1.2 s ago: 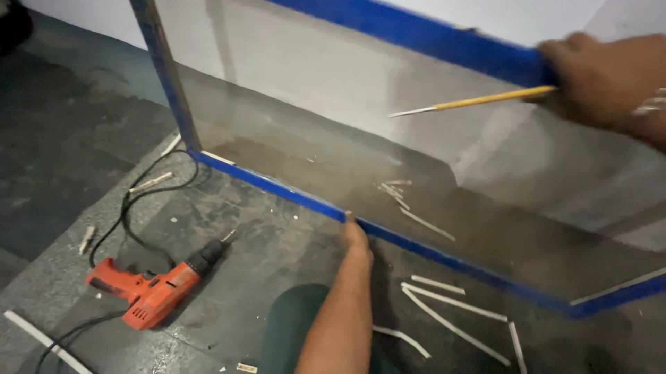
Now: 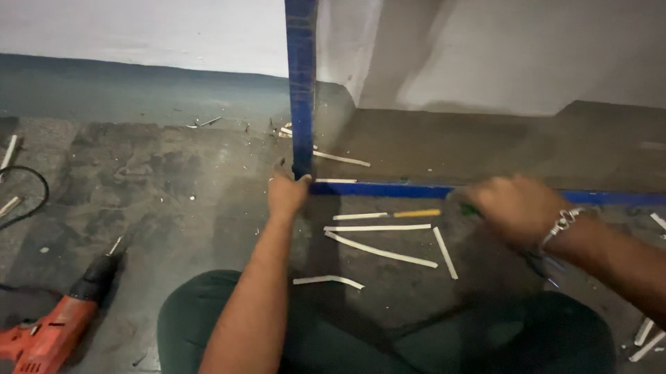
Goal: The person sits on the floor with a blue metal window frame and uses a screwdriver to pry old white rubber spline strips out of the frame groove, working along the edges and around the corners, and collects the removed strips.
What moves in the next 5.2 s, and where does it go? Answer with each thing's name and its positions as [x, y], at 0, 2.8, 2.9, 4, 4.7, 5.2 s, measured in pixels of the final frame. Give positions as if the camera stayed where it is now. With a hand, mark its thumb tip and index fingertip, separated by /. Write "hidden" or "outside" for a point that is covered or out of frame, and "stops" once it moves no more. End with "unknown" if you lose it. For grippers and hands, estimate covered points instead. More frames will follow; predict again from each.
yellow screwdriver with green handle: [429, 213] hidden hidden [354, 113] [344, 115] [346, 141]
blue-handled pliers: [543, 268] [457, 243] [456, 242] [404, 70] [449, 240] [439, 239]
right hand: [490, 211]/[465, 197] [459, 250]/[465, 241] [453, 255]/[461, 251] [437, 92]/[438, 68] [437, 236]/[447, 216] [352, 81]/[348, 96]

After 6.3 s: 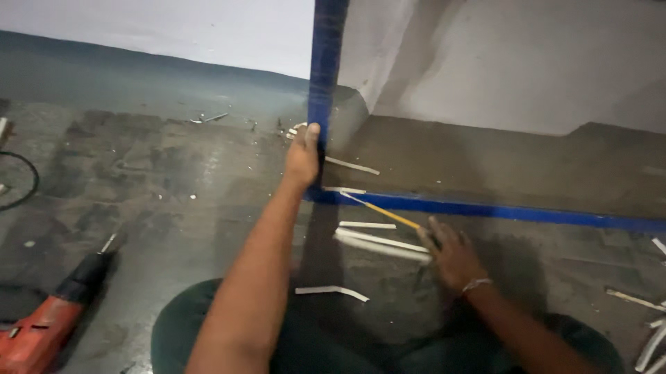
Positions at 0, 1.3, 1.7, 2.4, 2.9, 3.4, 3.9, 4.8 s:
blue metal window frame: [505, 99] [513, 101] [513, 101] [504, 107] [489, 108] [488, 111] [497, 110] [515, 109]
yellow screwdriver with green handle: [406, 222] [421, 212] [420, 206] [388, 216] [407, 233] [434, 245] [435, 224] [431, 218]
left hand: [313, 126]/[312, 124] [324, 127]/[325, 127] [326, 126]/[328, 129] [329, 125]/[330, 127] [317, 132]/[322, 135] [314, 136]/[319, 139] [332, 139]/[330, 142] [345, 141]/[341, 141]
right hand: [430, 275]/[421, 243] [463, 240]/[447, 220] [453, 230]/[441, 209] [383, 238]/[370, 213] [406, 263]/[411, 226] [469, 265]/[464, 251] [495, 256]/[470, 230] [476, 234]/[460, 220]

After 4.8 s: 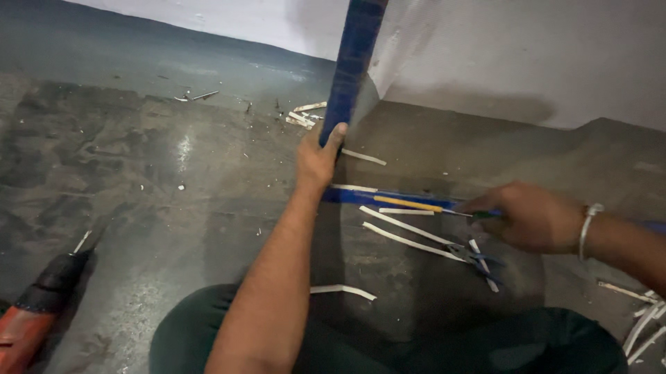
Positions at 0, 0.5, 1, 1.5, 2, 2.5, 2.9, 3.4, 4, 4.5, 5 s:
blue metal window frame: [520, 99] [521, 99] [522, 103] [514, 95] [516, 99] [507, 95] [496, 97] [502, 90] [501, 93] [502, 95] [511, 96]
yellow screwdriver with green handle: [431, 209] [426, 197] [427, 213] [392, 235] [408, 217] [399, 209] [397, 200] [400, 189] [405, 182] [353, 168] [372, 288]
short white rubber strip piece: [367, 189] [367, 189] [367, 189] [355, 183] [354, 184] [349, 180] [346, 183] [347, 178] stops
left hand: [343, 126]/[337, 124] [349, 125]/[340, 124] [344, 128]/[334, 123] [323, 120]/[321, 120] [325, 122]/[325, 121] [318, 120]/[314, 119] [314, 124]/[312, 121] [320, 119]/[312, 113] [323, 123]/[320, 118] [318, 122]/[314, 114] [327, 121]/[325, 121]
right hand: [476, 227]/[459, 211] [465, 204]/[459, 199] [462, 235]/[448, 223] [423, 267]/[417, 256] [440, 241]/[432, 228] [427, 236]/[417, 219] [429, 219]/[416, 204] [429, 199]/[411, 182] [432, 192]/[426, 179] [404, 170]/[410, 170] [360, 195]/[375, 198]

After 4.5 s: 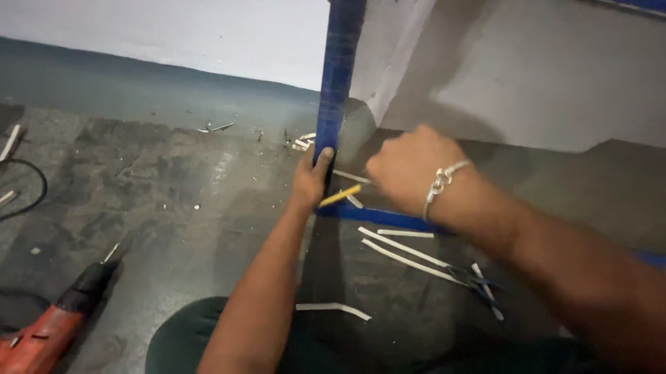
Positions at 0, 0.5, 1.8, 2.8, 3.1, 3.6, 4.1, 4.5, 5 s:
blue metal window frame: [510, 119] [519, 121] [531, 133] [540, 123] [546, 123] [544, 122] [542, 126] [542, 127] [528, 124]
yellow screwdriver with green handle: [352, 191] [369, 312] stops
blue-handled pliers: [478, 285] [478, 285] [477, 277] [375, 222] [368, 220] [354, 216] [360, 220] [365, 229] [349, 243]
short white rubber strip piece: [355, 202] [359, 201] [404, 313] stops
short white rubber strip piece: [337, 201] [337, 201] [337, 201] [337, 201] [338, 197] [349, 193] [357, 196] [359, 199] [356, 206]
left hand: [330, 148]/[328, 141] [338, 148]/[338, 148] [332, 145]/[326, 138] [355, 144]/[351, 138] [362, 142]/[353, 135] [361, 142]/[355, 136] [361, 143]/[356, 141] [361, 144]/[355, 142] [353, 156]/[347, 152]
right hand: [408, 194]/[415, 193] [372, 218]/[388, 222] [445, 277]/[454, 261] [382, 232]/[387, 217] [375, 231]/[382, 205] [367, 233]/[380, 207] [367, 226]/[377, 225] [363, 233]/[365, 237] [354, 237]/[351, 223]

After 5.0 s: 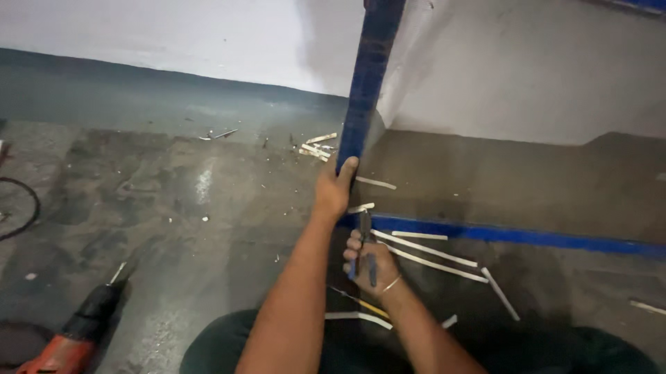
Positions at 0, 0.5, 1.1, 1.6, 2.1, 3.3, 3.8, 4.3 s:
blue metal window frame: [526, 119] [520, 124] [539, 120] [548, 124] [538, 123] [493, 128] [498, 62] [504, 61]
blue-handled pliers: [364, 247] [373, 236] [370, 221] [373, 224] [406, 225] [481, 297] stops
short white rubber strip piece: [361, 208] [353, 205] [365, 194] [365, 197] [408, 180] [300, 264] stops
left hand: [354, 158]/[346, 154] [345, 155]/[341, 148] [366, 146]/[347, 140] [367, 146]/[360, 143] [359, 150]/[346, 143] unknown
right hand: [359, 239]/[354, 225] [361, 249]/[359, 244] [366, 226]/[375, 226] [370, 222]/[378, 215] [399, 230]/[389, 235] [440, 214]/[430, 215] [479, 189]/[456, 176] [631, 127]/[613, 109]

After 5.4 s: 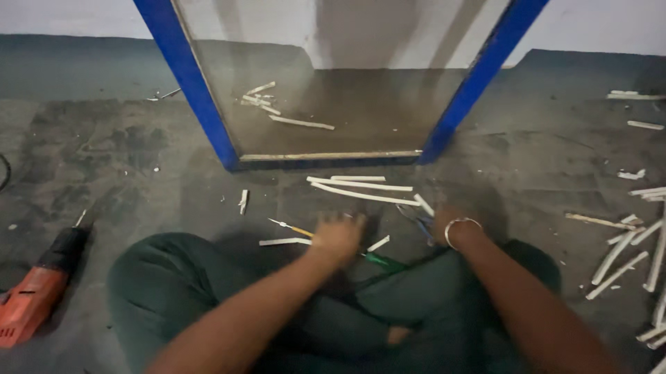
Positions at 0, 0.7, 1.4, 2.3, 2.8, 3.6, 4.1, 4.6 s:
blue metal window frame: [335, 52] [335, 52] [335, 52] [335, 52] [335, 52] [335, 52] [348, 25] [341, 33]
yellow screwdriver with green handle: [335, 242] [323, 153] [327, 114] [371, 125] [379, 119] [378, 116] [374, 127] [377, 227]
blue-handled pliers: [420, 221] [432, 165] [415, 172] [486, 75] [513, 20] [458, 198] [461, 223] [461, 223]
left hand: [357, 243]/[359, 217] [308, 127]/[301, 147] [315, 89]/[304, 109] [399, 111]/[381, 109] [404, 108]/[391, 115] [370, 135]/[361, 118] [212, 102]/[214, 107] [216, 106]/[220, 103]
right hand: [432, 232]/[439, 206] [425, 175]/[421, 171] [416, 187]/[407, 183] [464, 98]/[470, 77] [485, 48]/[493, 24] [456, 196]/[462, 186] [380, 72]/[364, 96] [376, 288]/[363, 274]

